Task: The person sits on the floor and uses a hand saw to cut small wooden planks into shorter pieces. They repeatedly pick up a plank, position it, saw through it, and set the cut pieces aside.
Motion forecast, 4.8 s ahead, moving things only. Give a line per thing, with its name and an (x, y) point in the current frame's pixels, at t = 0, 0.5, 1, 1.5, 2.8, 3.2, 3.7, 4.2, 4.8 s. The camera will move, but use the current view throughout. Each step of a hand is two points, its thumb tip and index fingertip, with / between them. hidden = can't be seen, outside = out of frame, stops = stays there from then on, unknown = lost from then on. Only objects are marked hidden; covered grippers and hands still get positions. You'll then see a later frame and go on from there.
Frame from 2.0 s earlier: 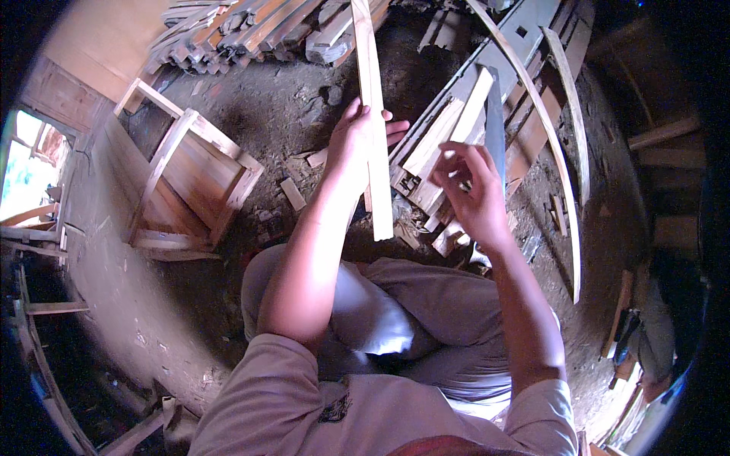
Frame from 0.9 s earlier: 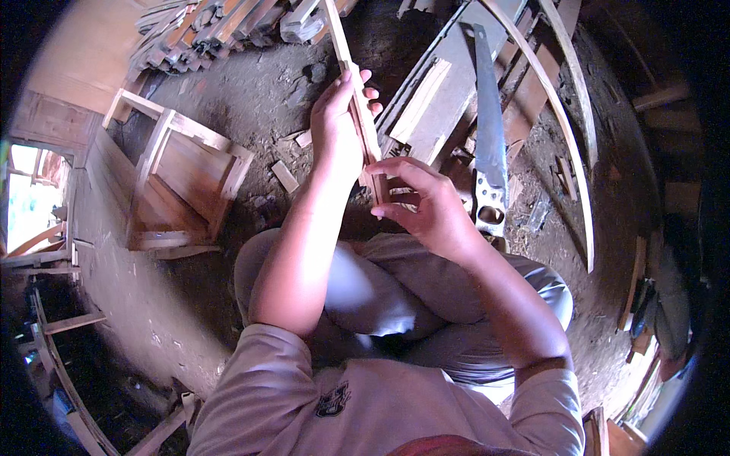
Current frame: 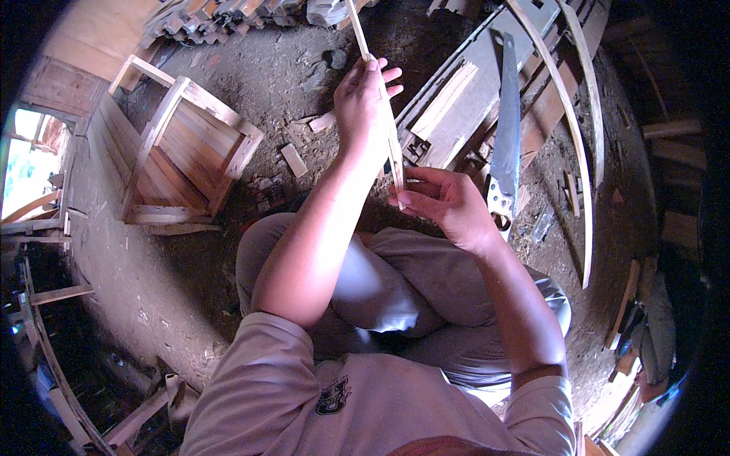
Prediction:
long pale wooden slat: (374, 68) (370, 71) (370, 75) (373, 68) (407, 33) (399, 38) (384, 44) (382, 55) (404, 63)
short wooden plank: (391, 135) (390, 137) (391, 140) (389, 136) (409, 125) (409, 128) (406, 124) (383, 118) (385, 118)
left hand: (374, 58)/(381, 59) (370, 60)/(379, 62) (370, 63)/(380, 67) (393, 86)/(387, 63) (421, 86)/(431, 67) (413, 85)/(414, 83) (415, 75)/(409, 91) (372, 47)/(400, 52) (367, 52)/(382, 53)
right hand: (402, 196)/(398, 182) (404, 195)/(397, 177) (401, 190)/(394, 182) (399, 199)/(395, 178) (411, 180)/(407, 181) (415, 174)/(412, 180) (420, 180)/(434, 179) (407, 189)/(405, 160) (423, 181)/(417, 162)

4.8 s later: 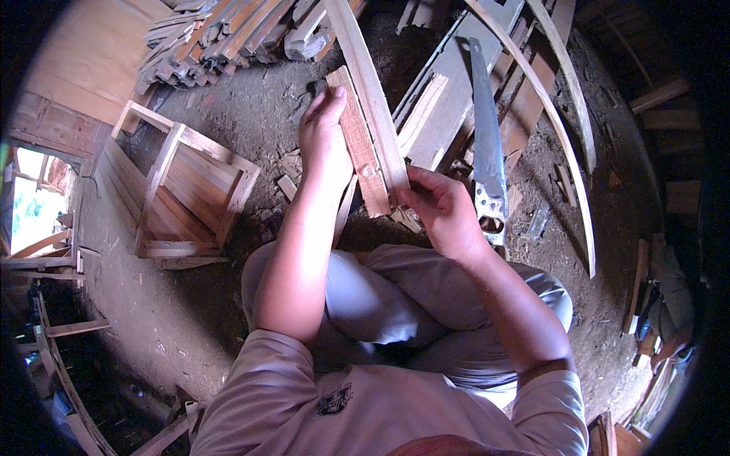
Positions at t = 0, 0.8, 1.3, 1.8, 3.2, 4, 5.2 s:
long pale wooden slat: (370, 89) (344, 95) (348, 101) (348, 104) (354, 89) (382, 90) (465, 101)
short wooden plank: (360, 142) (358, 158) (359, 158) (357, 161) (351, 186) (352, 175) (347, 170)
left hand: (335, 84)/(350, 82) (338, 81)/(354, 92) (337, 80)/(364, 92) (339, 83)/(361, 95) (361, 104)/(357, 116) (371, 122)/(359, 122) (401, 138)/(396, 131)
right hand: (402, 197)/(395, 179) (376, 235)/(372, 178) (379, 236)/(375, 179) (378, 235)/(373, 181) (453, 244)/(448, 208) (486, 257)/(501, 224) (514, 227)/(511, 232)

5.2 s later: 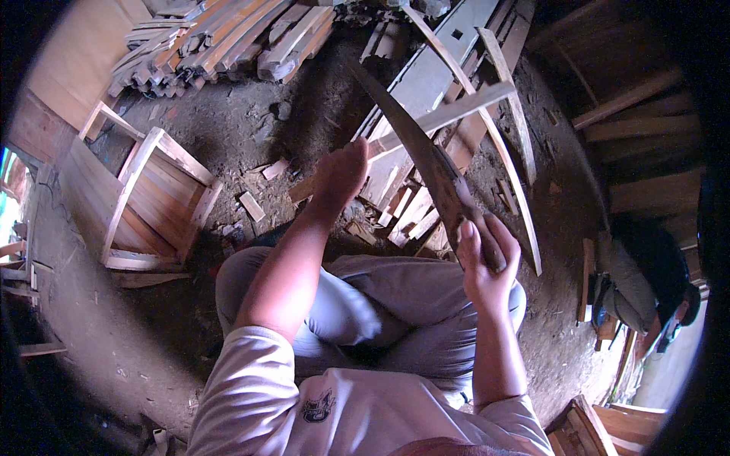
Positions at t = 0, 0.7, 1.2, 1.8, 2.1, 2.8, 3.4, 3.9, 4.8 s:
long pale wooden slat: (420, 125) (415, 133) (375, 114) (439, 140) (446, 147) (453, 163) (401, 131) (405, 127) (483, 189)
short wooden plank: (310, 186) (314, 194) (293, 186) (324, 189) (322, 190) (334, 197) (308, 186) (318, 203) (331, 208)
hand saw: (431, 165) (425, 175) (475, 229) (431, 155) (429, 160) (450, 177) (470, 182) (530, 116) (516, 144)
left hand: (361, 157)/(357, 151) (365, 157)/(362, 155) (340, 143)/(336, 142) (382, 162)/(379, 159) (381, 165)/(378, 162) (395, 174)/(392, 172) (365, 148)/(359, 144) (392, 150)/(369, 145) (375, 186)/(370, 176)
right hand: (468, 225)/(465, 231) (452, 220)/(450, 225) (534, 313)/(523, 298) (456, 209)/(451, 210) (460, 202)/(451, 209) (468, 235)/(464, 239) (522, 268)/(512, 271) (516, 173)/(510, 176) (504, 169)/(509, 168)

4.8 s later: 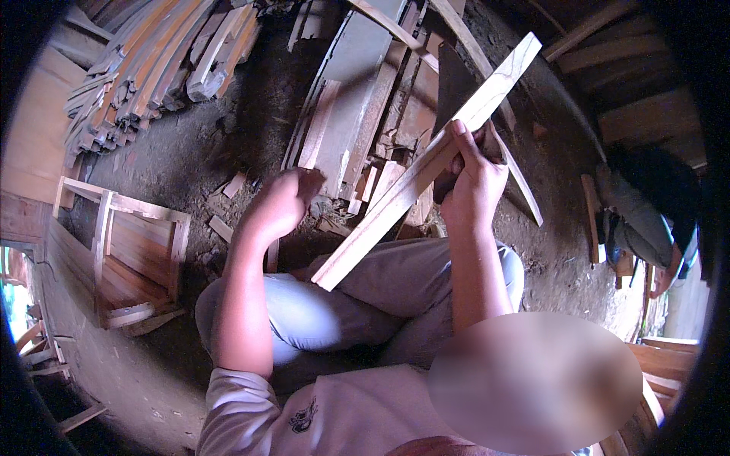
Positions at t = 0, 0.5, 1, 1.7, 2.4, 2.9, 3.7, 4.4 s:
long pale wooden slat: (439, 154) (413, 131) (284, 74) (325, 112) (277, 122) (292, 149) (295, 136) (282, 122)
hand saw: (459, 91) (451, 73) (450, 83) (448, 83) (477, 77) (348, 140) (317, 141) (462, 94)
short pale wooden plank: (319, 123) (319, 123) (319, 123) (319, 123) (319, 123) (319, 123) (319, 123) (272, 155)
left hand: (321, 181)/(316, 170) (363, 189)/(351, 170) (324, 140)/(330, 124) (297, 136)/(263, 87) (284, 146)/(268, 151) (286, 148)/(279, 158) (296, 129)/(288, 154) (268, 175)/(261, 166)
right hand: (458, 125)/(466, 120) (448, 122)/(450, 109) (400, 139)/(424, 129) (454, 173)/(470, 154) (495, 127)/(488, 121) (403, 195)/(416, 198) (373, 196)/(386, 195) (515, 139)/(496, 162)

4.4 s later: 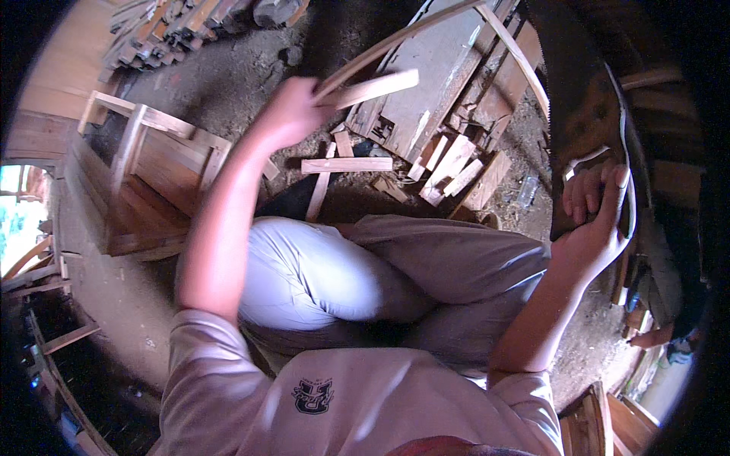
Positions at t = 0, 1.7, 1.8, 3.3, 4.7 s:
long pale wooden slat: (359, 62) (378, 96) (378, 97) (368, 113) (371, 109)
hand saw: (584, 97) (389, 92) (386, 92) (388, 103) (406, 116)
short pale wooden plank: (367, 89) (287, 145) (287, 147) stops
left hand: (332, 115)/(324, 105) (369, 95)/(360, 105) (368, 95)/(362, 104) (373, 93)/(373, 101) (371, 95)/(370, 100)
right hand: (623, 165)/(597, 179) (415, 138)/(426, 139) (412, 136)/(422, 137) (434, 154)/(432, 118) (452, 176)/(450, 136)

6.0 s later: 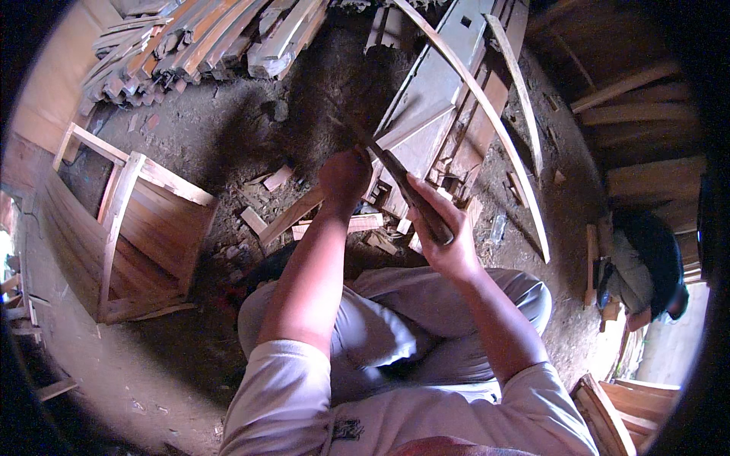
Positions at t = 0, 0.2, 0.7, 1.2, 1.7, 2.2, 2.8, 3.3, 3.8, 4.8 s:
long pale wooden slat: (365, 156) (367, 155) (364, 156) (363, 156) (348, 150) (354, 147) (356, 158) (355, 155) stops
hand saw: (388, 162) (406, 186) (391, 168) (403, 179) (418, 201) (389, 175) (396, 174) (416, 204) (413, 195) (402, 175)
short pale wooden plank: (303, 205) (305, 204) (303, 205) (301, 205) (279, 216) (281, 216) (284, 217) (293, 211) (301, 207) (301, 208)
left hand: (363, 147)/(356, 164) (362, 148)/(355, 163) (364, 151)/(355, 162) (360, 154)/(352, 163) (339, 162)/(333, 158) (348, 160)/(340, 156) (353, 161)/(344, 160) (352, 149)/(345, 162) (357, 148)/(351, 161) (359, 149)/(351, 164)
right hand: (417, 216)/(416, 184) (438, 240)/(436, 207) (419, 218)/(417, 187) (425, 235)/(425, 199) (449, 284)/(449, 241) (401, 230)/(412, 227) (414, 238)/(420, 240) (447, 274)/(455, 276) (443, 262)/(450, 264) (432, 240)/(439, 241)

